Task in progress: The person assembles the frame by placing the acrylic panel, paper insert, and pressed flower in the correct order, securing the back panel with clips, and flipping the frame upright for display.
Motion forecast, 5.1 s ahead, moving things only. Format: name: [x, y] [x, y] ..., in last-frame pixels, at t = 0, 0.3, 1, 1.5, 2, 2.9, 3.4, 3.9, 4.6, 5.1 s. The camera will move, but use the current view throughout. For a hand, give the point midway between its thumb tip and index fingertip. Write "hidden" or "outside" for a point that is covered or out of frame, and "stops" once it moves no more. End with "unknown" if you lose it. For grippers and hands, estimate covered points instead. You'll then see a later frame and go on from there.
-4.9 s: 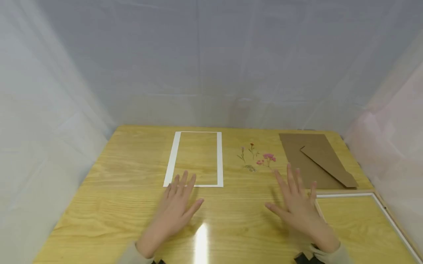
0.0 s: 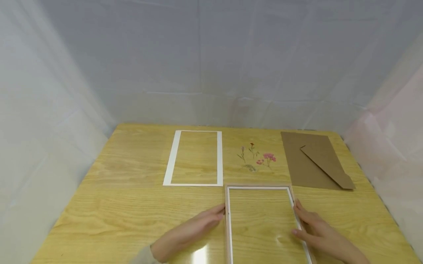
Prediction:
wooden picture frame: [266, 229] [258, 226] [253, 222] [252, 218] stops
right hand: [285, 215] [279, 214] [274, 204] [272, 198] [272, 194] stops

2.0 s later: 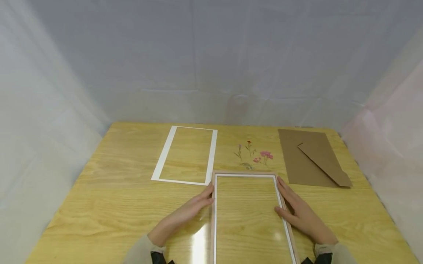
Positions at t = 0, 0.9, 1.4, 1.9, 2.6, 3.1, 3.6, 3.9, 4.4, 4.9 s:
clear acrylic panel: [124, 154] [124, 154] [124, 154] [123, 154] [121, 155] [118, 154] [118, 153] [120, 149] [128, 147] [146, 151]
left hand: [208, 188] [203, 182] [142, 148] unknown

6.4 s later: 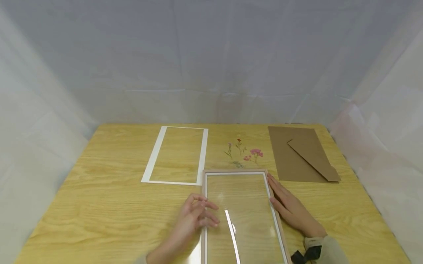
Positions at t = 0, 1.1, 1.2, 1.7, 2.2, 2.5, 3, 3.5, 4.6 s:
white paper border insert: [178, 154] [178, 154] [178, 154] [178, 154] [178, 154] [178, 154] [178, 154] [178, 154] [160, 161]
left hand: [202, 200] [211, 207] [211, 209] [206, 214] [210, 208] [211, 223] [210, 219] [177, 160] [138, 158]
right hand: [262, 185] [262, 186] [262, 187] [261, 187] [258, 191] stops

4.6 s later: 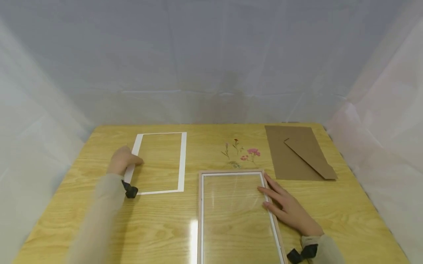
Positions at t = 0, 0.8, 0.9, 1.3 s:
white paper border insert: [157, 162] [149, 172] [145, 170] [153, 160]
left hand: [135, 160] [117, 167] [112, 166] [115, 160]

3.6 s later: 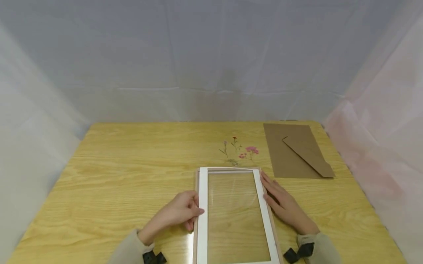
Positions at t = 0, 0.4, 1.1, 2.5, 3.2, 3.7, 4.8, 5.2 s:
left hand: [196, 207] [200, 208] [204, 198] [203, 203] [202, 195] [198, 191] stops

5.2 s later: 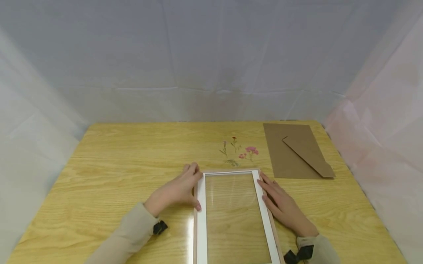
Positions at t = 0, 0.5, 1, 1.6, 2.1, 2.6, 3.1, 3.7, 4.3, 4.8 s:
left hand: [198, 190] [197, 187] [198, 188] [198, 189] [199, 180] [199, 174] [198, 177] stops

